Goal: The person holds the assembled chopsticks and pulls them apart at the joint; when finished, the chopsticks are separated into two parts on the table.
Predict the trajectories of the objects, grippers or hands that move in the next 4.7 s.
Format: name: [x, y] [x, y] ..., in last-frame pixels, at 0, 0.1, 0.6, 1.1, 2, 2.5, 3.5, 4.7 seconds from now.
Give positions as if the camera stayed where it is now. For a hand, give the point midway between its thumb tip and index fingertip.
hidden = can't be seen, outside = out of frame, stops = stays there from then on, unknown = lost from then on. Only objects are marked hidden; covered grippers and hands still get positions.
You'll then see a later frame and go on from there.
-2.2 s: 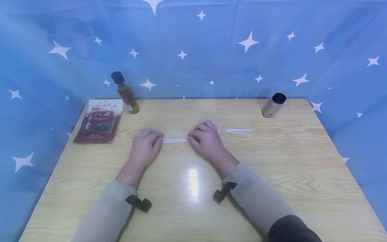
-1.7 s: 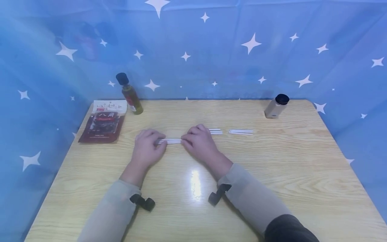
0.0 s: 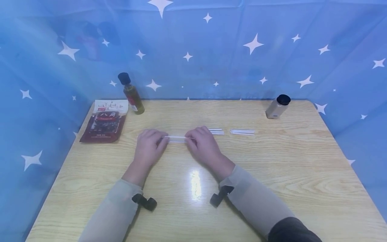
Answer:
white two-piece chopstick: [175, 137] [176, 138] [184, 138] [196, 138] [226, 139] [230, 138] [225, 135] [224, 135]
left hand: [173, 136] [173, 136] [182, 137] [194, 139] [224, 139] [231, 137] [227, 135] [226, 135]
right hand: [190, 138] [190, 139] [197, 139] [208, 140] [236, 141] [238, 139] [242, 136] [243, 135]

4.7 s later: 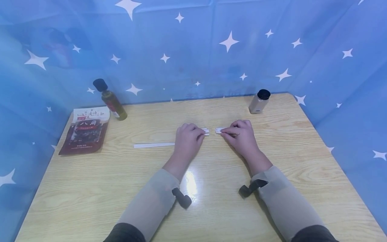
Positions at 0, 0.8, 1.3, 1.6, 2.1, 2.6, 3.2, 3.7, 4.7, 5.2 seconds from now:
white two-piece chopstick: [207, 134] [206, 135] [188, 137] stops
left hand: [210, 134] [205, 135] [207, 133] [204, 134] [192, 138] [172, 141] [151, 145] stops
right hand: [227, 133] [229, 132] [228, 132] [224, 132] [216, 134] [196, 138] [178, 142] stops

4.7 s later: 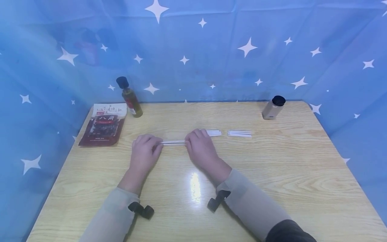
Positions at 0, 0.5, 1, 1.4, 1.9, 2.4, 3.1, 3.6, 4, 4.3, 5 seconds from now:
white two-piece chopstick: [173, 142] [173, 142] [177, 143] [183, 142] [200, 141] [215, 141] [225, 141] [227, 140] [228, 141] [227, 141] [222, 138]
left hand: [167, 143] [167, 143] [170, 144] [177, 144] [195, 144] [209, 143] [219, 141] [225, 141] [227, 141] [226, 141] [222, 139]
right hand: [191, 141] [190, 142] [191, 142] [198, 142] [216, 142] [231, 142] [240, 143] [241, 142] [240, 143] [240, 143] [243, 141]

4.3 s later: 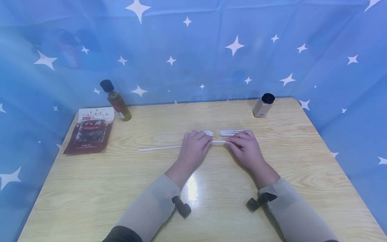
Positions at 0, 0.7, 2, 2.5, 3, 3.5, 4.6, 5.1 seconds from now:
white two-piece chopstick: [218, 141] [213, 139] [213, 137] [213, 137] [213, 138] [208, 140] stops
left hand: [218, 141] [213, 140] [214, 137] [214, 137] [211, 138] [207, 140] [161, 147] [158, 150]
right hand: [231, 142] [234, 140] [234, 138] [234, 137] [232, 137] [225, 138] [183, 146] [174, 148]

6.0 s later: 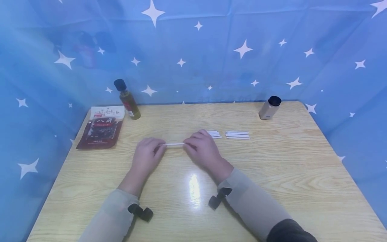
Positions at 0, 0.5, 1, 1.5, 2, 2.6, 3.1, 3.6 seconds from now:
white two-piece chopstick: [175, 145] [182, 143] [200, 143] [215, 143] [224, 142] [225, 140] [221, 140] [218, 141]
left hand: [170, 145] [178, 144] [198, 144] [212, 144] [221, 142] [221, 141] [219, 141] [217, 141]
right hand: [188, 144] [194, 144] [213, 144] [228, 144] [237, 143] [238, 142] stops

